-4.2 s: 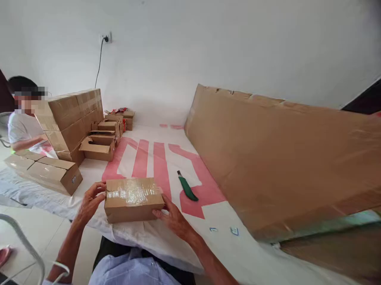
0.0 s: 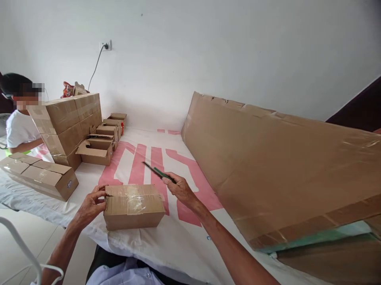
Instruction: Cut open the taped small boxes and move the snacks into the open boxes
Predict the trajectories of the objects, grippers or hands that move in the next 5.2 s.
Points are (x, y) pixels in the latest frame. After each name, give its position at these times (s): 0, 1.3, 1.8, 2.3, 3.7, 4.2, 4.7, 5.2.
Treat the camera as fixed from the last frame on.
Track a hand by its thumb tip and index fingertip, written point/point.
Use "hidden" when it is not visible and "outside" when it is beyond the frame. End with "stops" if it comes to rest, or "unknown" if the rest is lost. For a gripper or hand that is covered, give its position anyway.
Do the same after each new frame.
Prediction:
small cardboard box with shiny tape: (134, 206) (133, 209) (137, 208) (142, 209) (134, 203) stops
green utility knife: (161, 173) (129, 193) (140, 194) (150, 195) (157, 185) (152, 184) (156, 185) (174, 187)
left hand: (114, 204)/(115, 197) (109, 204)/(117, 194) (110, 204)/(120, 194) (115, 206)/(125, 197) (111, 200)/(120, 188) (111, 200)/(120, 188) (110, 199)/(118, 189) (114, 204)/(121, 188)
right hand: (163, 178)/(158, 180) (140, 191)/(147, 196) unknown

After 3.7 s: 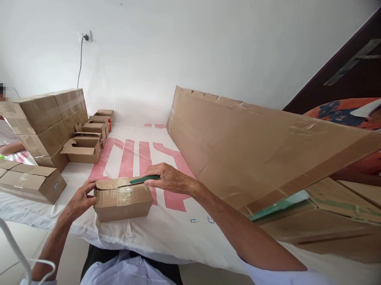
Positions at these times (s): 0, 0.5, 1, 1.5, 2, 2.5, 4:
green utility knife: (142, 180) (136, 179) (141, 179) (158, 180) (150, 178) (171, 191) (181, 209)
left hand: (99, 199)/(108, 186) (99, 200)/(108, 186) (98, 199)/(107, 187) (102, 203)/(110, 186) (102, 199)/(106, 178) (107, 211)/(104, 174) (97, 192)/(99, 181)
right hand: (148, 182)/(142, 185) (145, 180)/(145, 186) (152, 180)/(156, 187) (161, 182)/(157, 186) (156, 179)/(152, 182) (173, 194)/(169, 189) (151, 177)/(149, 174)

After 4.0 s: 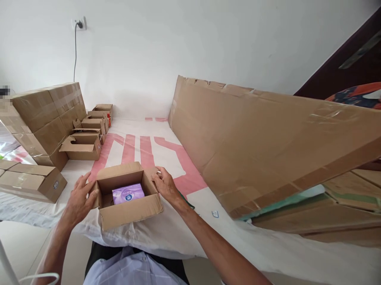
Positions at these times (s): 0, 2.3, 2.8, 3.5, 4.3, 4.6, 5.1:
purple snack packet: (128, 194) (126, 180) (120, 159) (120, 152) (122, 153) (122, 153) (134, 145)
left hand: (98, 191)/(99, 180) (114, 187)/(115, 166) (112, 172)/(115, 159) (114, 162)/(114, 152) (115, 162)/(116, 152) (115, 163)/(117, 151) (96, 160)/(90, 155)
right hand: (152, 174)/(150, 170) (141, 162)/(132, 166) (131, 157)/(126, 151) (131, 151)/(127, 146) (134, 153)/(129, 148) (133, 154)/(129, 148) (139, 150)/(138, 143)

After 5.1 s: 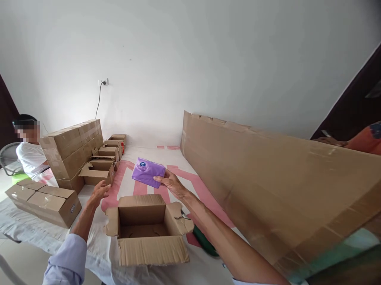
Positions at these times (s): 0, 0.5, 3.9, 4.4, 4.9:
small cardboard box with shiny tape: (149, 230) (149, 230) (149, 230) (140, 224) (144, 217)
green utility knife: (204, 241) (204, 241) (193, 213) (204, 218) (204, 218)
purple snack packet: (148, 173) (162, 178) (103, 172) stops
open cardboard box with notched flaps: (97, 173) (101, 170) (107, 160) stops
left hand: (112, 184)/(106, 179) (107, 177)/(101, 174) (110, 183)/(106, 178) (123, 215)/(118, 202) (126, 196)/(124, 190)
right hand: (153, 178)/(152, 171) (164, 180)/(167, 177) (196, 220)/(193, 217) (179, 217)/(175, 214) (175, 226)/(169, 227)

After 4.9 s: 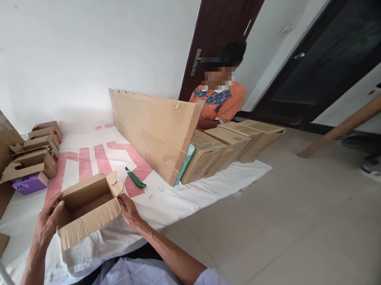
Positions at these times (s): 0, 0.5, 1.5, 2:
small cardboard box with shiny tape: (88, 209) (94, 209) (100, 205) (37, 197)
left hand: (63, 200)/(62, 194) (67, 225)/(62, 211) (88, 237)/(85, 217) (3, 219)/(13, 214)
right hand: (118, 199)/(114, 202) (134, 189)/(132, 187) (137, 187)/(135, 184) (136, 187)/(135, 184)

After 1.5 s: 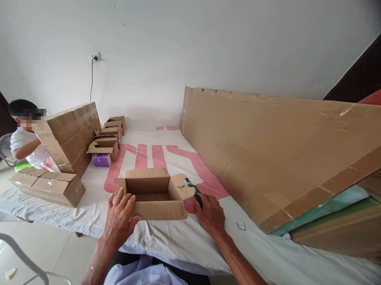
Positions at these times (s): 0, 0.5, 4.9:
small cardboard box with shiny tape: (152, 196) (105, 165) hidden
green utility knife: (196, 194) (195, 191) (200, 178)
left hand: (139, 216)/(140, 198) (88, 171)/(92, 170) unknown
right hand: (198, 199)/(196, 194) (197, 199)/(195, 194) (199, 188)/(194, 182)

